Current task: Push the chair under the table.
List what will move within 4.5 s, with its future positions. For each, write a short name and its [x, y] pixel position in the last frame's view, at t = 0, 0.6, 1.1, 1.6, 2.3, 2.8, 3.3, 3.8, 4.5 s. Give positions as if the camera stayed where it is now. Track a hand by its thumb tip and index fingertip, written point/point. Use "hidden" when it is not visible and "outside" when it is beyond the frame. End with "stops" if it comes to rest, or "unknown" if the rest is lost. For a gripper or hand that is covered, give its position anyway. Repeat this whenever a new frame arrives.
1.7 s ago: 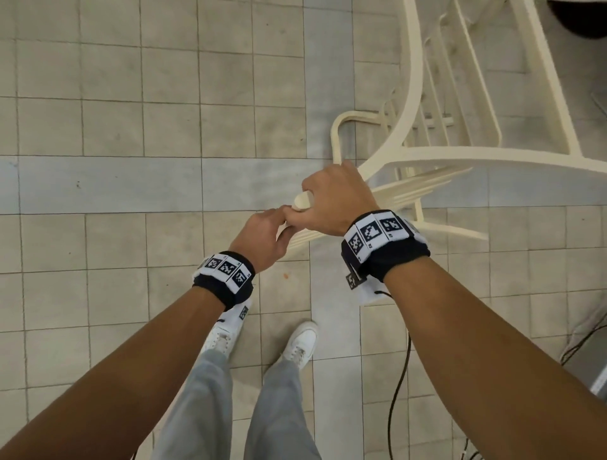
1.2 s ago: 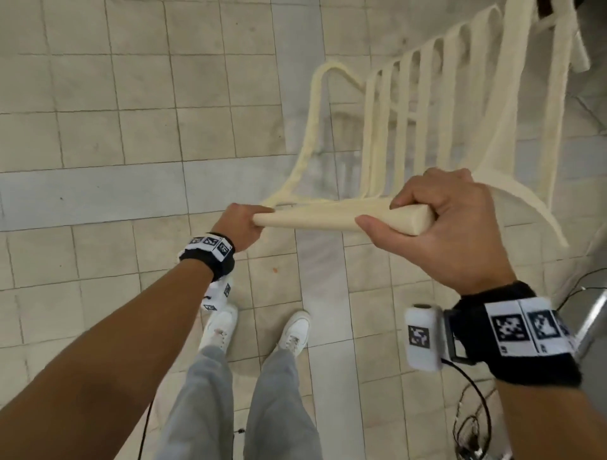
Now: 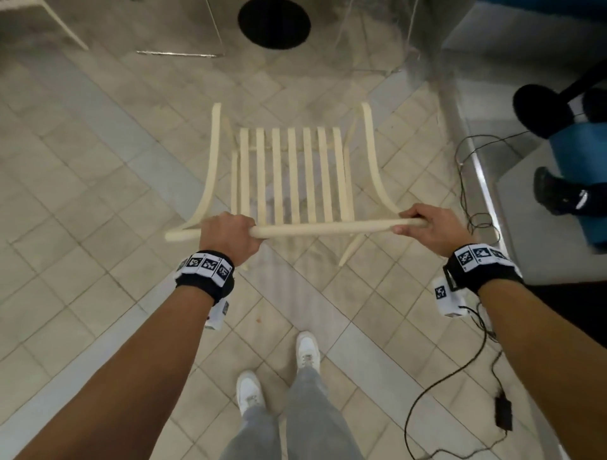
cream slatted armchair: [291, 185] [315, 181] [321, 170] [306, 122] [290, 19] outside outside outside outside
left hand: [266, 234]/[248, 238] [334, 237]/[287, 239] [352, 233]/[302, 239] [341, 182]/[296, 194] [313, 65]/[273, 78] [313, 5]/[278, 22] outside outside outside
right hand: [395, 230]/[402, 222] [398, 230]/[407, 225] [413, 321]/[411, 307] [396, 336]/[395, 347] [367, 231]/[374, 231] [382, 139]/[382, 138] [368, 113]/[371, 118] [342, 86]/[342, 84] [369, 47]/[364, 55]

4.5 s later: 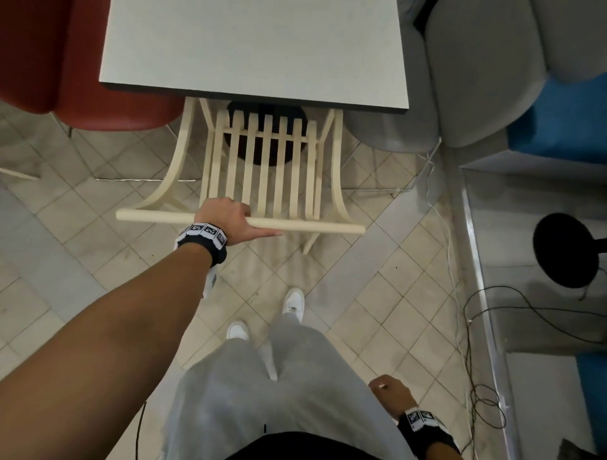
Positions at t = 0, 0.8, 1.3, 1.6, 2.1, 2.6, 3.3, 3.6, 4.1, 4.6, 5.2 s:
cream slatted armchair: [263, 174] [241, 154] [240, 158] [244, 176] [259, 168] [260, 161] [258, 161] [257, 165] [260, 166] stops
left hand: [281, 234]/[241, 231] [202, 199]/[184, 200] [182, 202]/[168, 197] [183, 228]/[169, 223] [225, 227]/[208, 223] [213, 217]/[204, 207] [204, 211]/[197, 200] [206, 219]/[199, 208] [212, 224]/[205, 212] [211, 220]/[204, 208] [211, 218]/[204, 207]
right hand: [375, 389]/[369, 391] [310, 208]/[321, 192] [304, 214]/[315, 208] [309, 236]/[319, 230] [337, 222]/[344, 212] [320, 215]/[331, 210] [331, 216]/[329, 209] [331, 221]/[328, 214] [337, 222]/[333, 214] stops

